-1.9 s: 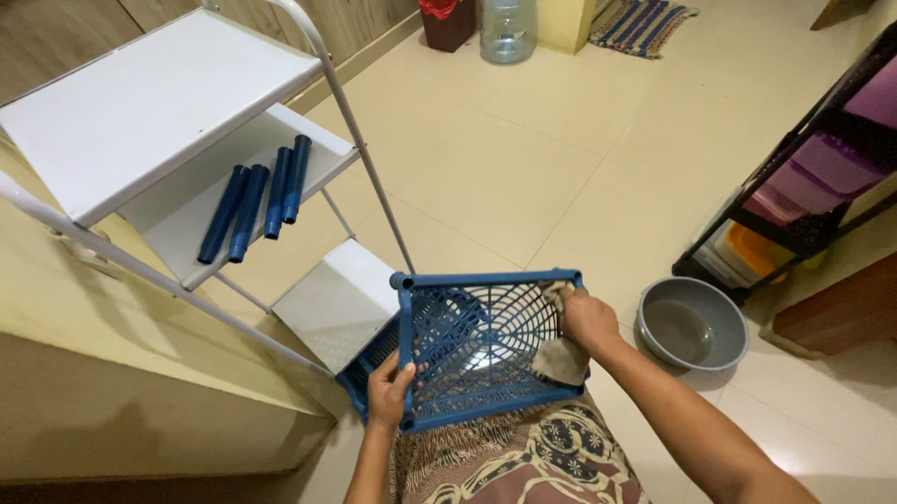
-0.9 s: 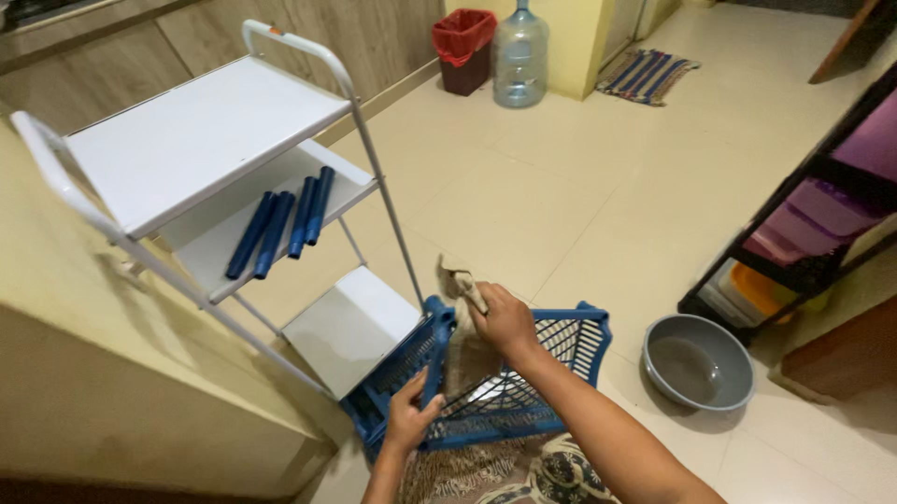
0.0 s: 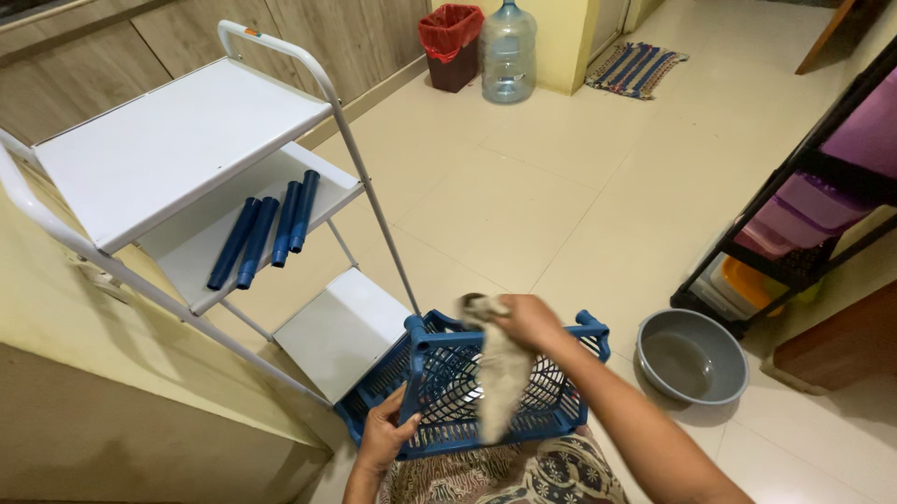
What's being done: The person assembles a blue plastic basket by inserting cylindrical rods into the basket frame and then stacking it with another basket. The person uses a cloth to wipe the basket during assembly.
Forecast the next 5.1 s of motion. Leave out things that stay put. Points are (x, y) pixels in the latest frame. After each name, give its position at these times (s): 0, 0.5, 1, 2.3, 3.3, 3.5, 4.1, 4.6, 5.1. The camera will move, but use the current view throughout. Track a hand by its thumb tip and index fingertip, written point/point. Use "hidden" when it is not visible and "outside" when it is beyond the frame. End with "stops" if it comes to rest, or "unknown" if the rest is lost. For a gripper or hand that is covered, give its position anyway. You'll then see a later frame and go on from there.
blue plastic lattice basket: (499, 381) (496, 367) (499, 350) (469, 352) (463, 301) (457, 290) (445, 335) (466, 356) (472, 324)
beige wiping cloth: (498, 357) (550, 310) (434, 317) (477, 442) (533, 282) (454, 392) (539, 308) (550, 302) (565, 329)
left hand: (419, 417)/(416, 385) (429, 395)/(431, 378) (425, 369)/(427, 359) (444, 365)/(422, 367) (368, 355)/(391, 342) (372, 350)/(398, 346) (342, 376)/(370, 368) (366, 383)/(384, 380) (407, 342)/(428, 350)
right hand: (490, 317)/(495, 311) (551, 289)/(560, 293) (438, 346)/(434, 317) (461, 430)/(453, 430) (528, 298)/(532, 306) (465, 398)/(466, 392) (555, 292)/(558, 287) (578, 267)/(577, 267) (599, 296)/(585, 300)

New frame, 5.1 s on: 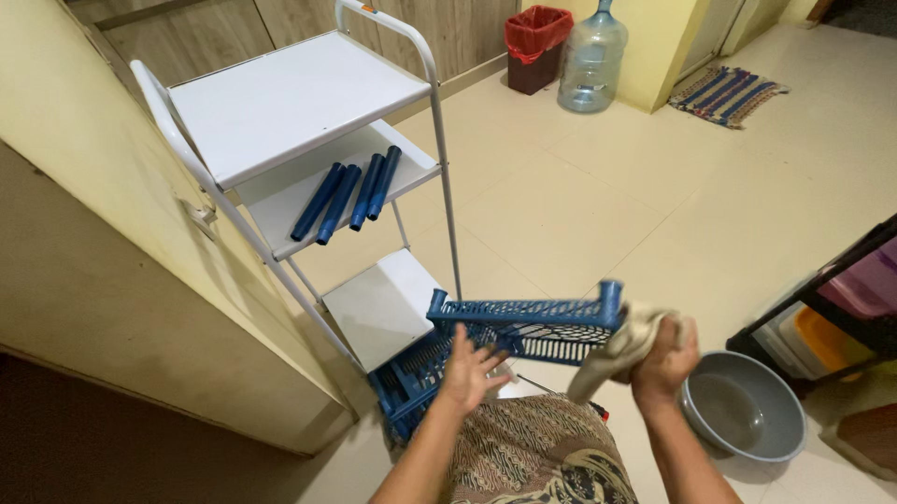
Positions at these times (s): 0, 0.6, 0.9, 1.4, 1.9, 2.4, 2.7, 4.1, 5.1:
blue plastic lattice basket: (527, 325) (533, 342) (490, 330) (536, 351) (538, 369) (530, 357) (499, 313) (478, 391) (476, 343)
beige wiping cloth: (624, 350) (583, 405) (609, 427) (554, 402) (536, 343) (574, 373) (588, 374) hidden hidden
blue plastic rod: (383, 182) (383, 182) (383, 182) (383, 182) (383, 182) (383, 182) (383, 182) (383, 182) (415, 183)
left hand: (457, 328)/(472, 341) (465, 329)/(484, 322) (428, 334)/(450, 331) (475, 336)/(493, 339) (490, 341)/(497, 352) (484, 333)/(492, 330) (492, 362)/(482, 318) (412, 411)/(387, 382) (381, 348)/(388, 342)
right hand: (668, 323)/(650, 325) (592, 359)/(577, 365) (596, 387)/(582, 384) (510, 351)/(520, 344) (523, 341)/(514, 321) (589, 327)/(593, 332) (590, 335)/(582, 349) (515, 327)/(529, 304) (409, 222)/(411, 209)

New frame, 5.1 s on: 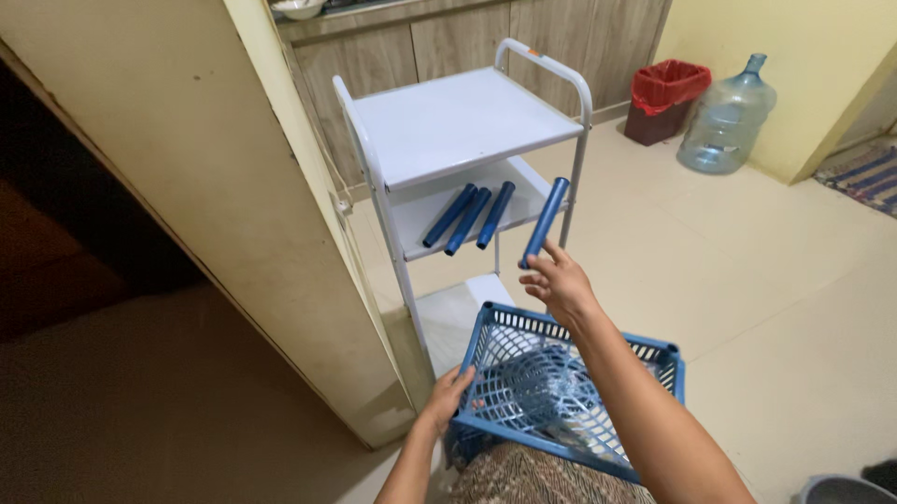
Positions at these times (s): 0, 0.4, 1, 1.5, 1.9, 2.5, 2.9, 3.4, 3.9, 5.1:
blue plastic lattice basket: (568, 392) (617, 435) (624, 455) (627, 455) (626, 456) (622, 470) (612, 398) (590, 384) (583, 374) (569, 375)
blue plastic rod: (544, 224) (619, 298) (620, 325) (624, 350) (622, 336) (618, 367) (646, 401) (627, 401) (611, 403) (602, 397)
left hand: (473, 373)/(478, 368) (525, 406)/(523, 384) (543, 426)/(540, 398) (547, 428)/(544, 402) (546, 438)/(545, 418) (559, 376)/(547, 350) (596, 374)/(566, 317) (592, 379)/(564, 318) (589, 382)/(563, 320) (582, 388)/(557, 330)
right hand: (533, 259)/(534, 247) (577, 326)/(585, 313) (585, 341)/(591, 329) (587, 348)/(595, 337) (587, 351)/(594, 338) (577, 368)/(577, 350) (684, 370)/(658, 343) (638, 437)/(648, 402) (631, 428)/(621, 435) (600, 420)/(619, 414)

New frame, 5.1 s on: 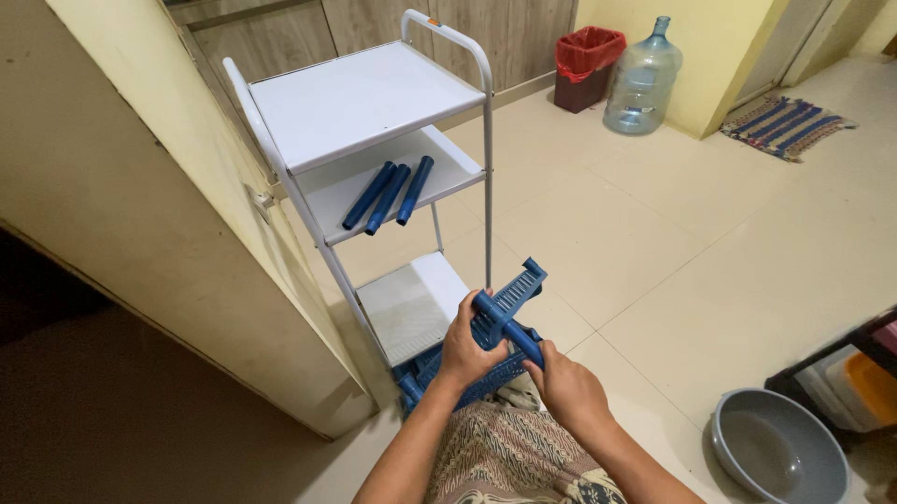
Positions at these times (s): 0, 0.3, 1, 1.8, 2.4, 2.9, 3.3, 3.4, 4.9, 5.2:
blue plastic lattice basket: (493, 329) (504, 315) (510, 313) (519, 326) (573, 340) (536, 349) (492, 357) (490, 352) (531, 369) (499, 360)
blue plastic rod: (528, 346) (546, 371) (549, 377) (502, 354) (463, 390) hidden hidden hidden outside (588, 488)
blue plastic rod: (415, 189) (415, 189) (415, 189) (415, 189) (415, 189) (415, 189) (415, 189) (416, 182) (532, 407) (509, 421)
left hand: (506, 339)/(478, 288) (509, 338)/(483, 286) (511, 341)/(489, 282) (483, 328)/(453, 278) (467, 379)/(451, 328) (493, 320)/(493, 311) (456, 326)/(453, 324) (450, 323)/(451, 324) (504, 382)/(479, 335) (436, 316)/(451, 311)
right hand: (526, 366)/(544, 358) (536, 357)/(522, 362) (537, 355)/(520, 367) (559, 336)/(537, 328) (644, 254)/(649, 234) (493, 257)/(484, 239) (426, 200)/(434, 208) (410, 190)/(426, 203) (504, 395)/(508, 380) (487, 415)/(487, 388)

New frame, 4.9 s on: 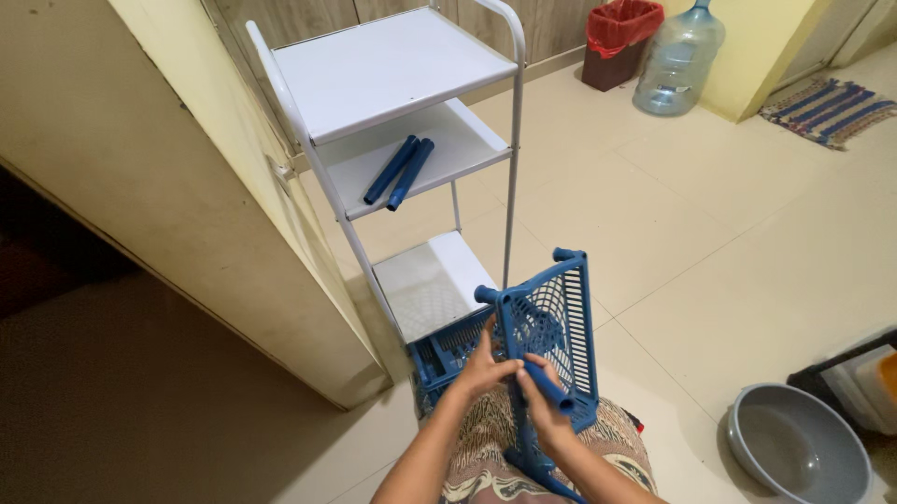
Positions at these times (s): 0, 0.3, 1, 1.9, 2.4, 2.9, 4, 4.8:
blue plastic lattice basket: (547, 350) (516, 339) (563, 316) (551, 300) (549, 300) (547, 294) (524, 309) (506, 303)
blue plastic rod: (558, 486) (599, 468) (692, 427) (649, 417) (650, 428) (629, 425) (545, 427) (478, 405)
blue plastic rod: (547, 386) (523, 398) (558, 333) (571, 334) (571, 332) (584, 329) (566, 356) (534, 339)
left hand: (519, 360)/(496, 314) (455, 292)/(469, 289) (465, 313)/(488, 301) (481, 314)/(493, 315) (487, 310)/(494, 318) (491, 306)/(494, 317) (493, 294)/(492, 312) (478, 273)/(485, 290)
right hand: (519, 373)/(523, 359) (501, 391)/(503, 366) (534, 336)/(533, 317) (557, 340)/(557, 324) (560, 339)/(560, 324) (569, 332)/(572, 322) (537, 358)/(554, 333) (560, 363)/(549, 357)

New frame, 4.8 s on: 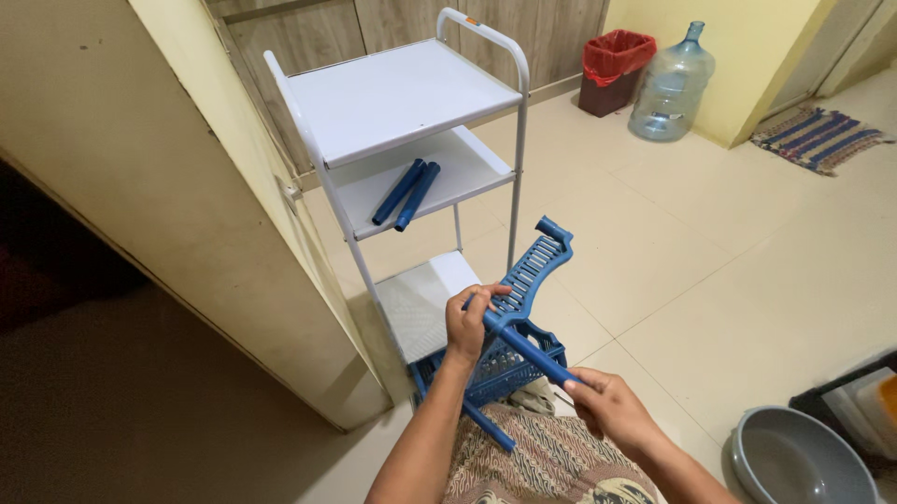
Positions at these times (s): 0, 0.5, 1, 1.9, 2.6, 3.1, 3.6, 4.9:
blue plastic lattice basket: (512, 322) (518, 326) (521, 311) (526, 317) (572, 339) (509, 350) (493, 341) (541, 379)
blue plastic rod: (485, 424) (483, 430) (494, 414) (490, 408) (591, 404) (656, 402) hidden hidden
blue plastic rod: (540, 358) (550, 357) (562, 352) (557, 375) (567, 411) (473, 443) (451, 454) (532, 485)
blue plastic rod: (416, 196) (416, 196) (416, 196) (416, 196) (416, 196) (416, 196) (419, 193) (555, 341)
left hand: (484, 292)/(491, 309) (505, 290)/(519, 303) (516, 289)/(528, 303) (509, 303)/(520, 315) (482, 339)/(492, 306) (451, 337)/(447, 314) (421, 343)/(415, 316) (534, 380)/(505, 337)
right hand: (566, 382)/(554, 376) (557, 381)/(562, 369) (572, 373)/(569, 353) (559, 370)/(546, 387) (518, 347)/(532, 314) (458, 285)/(460, 283) (416, 219)/(399, 205) (558, 356)/(559, 335)

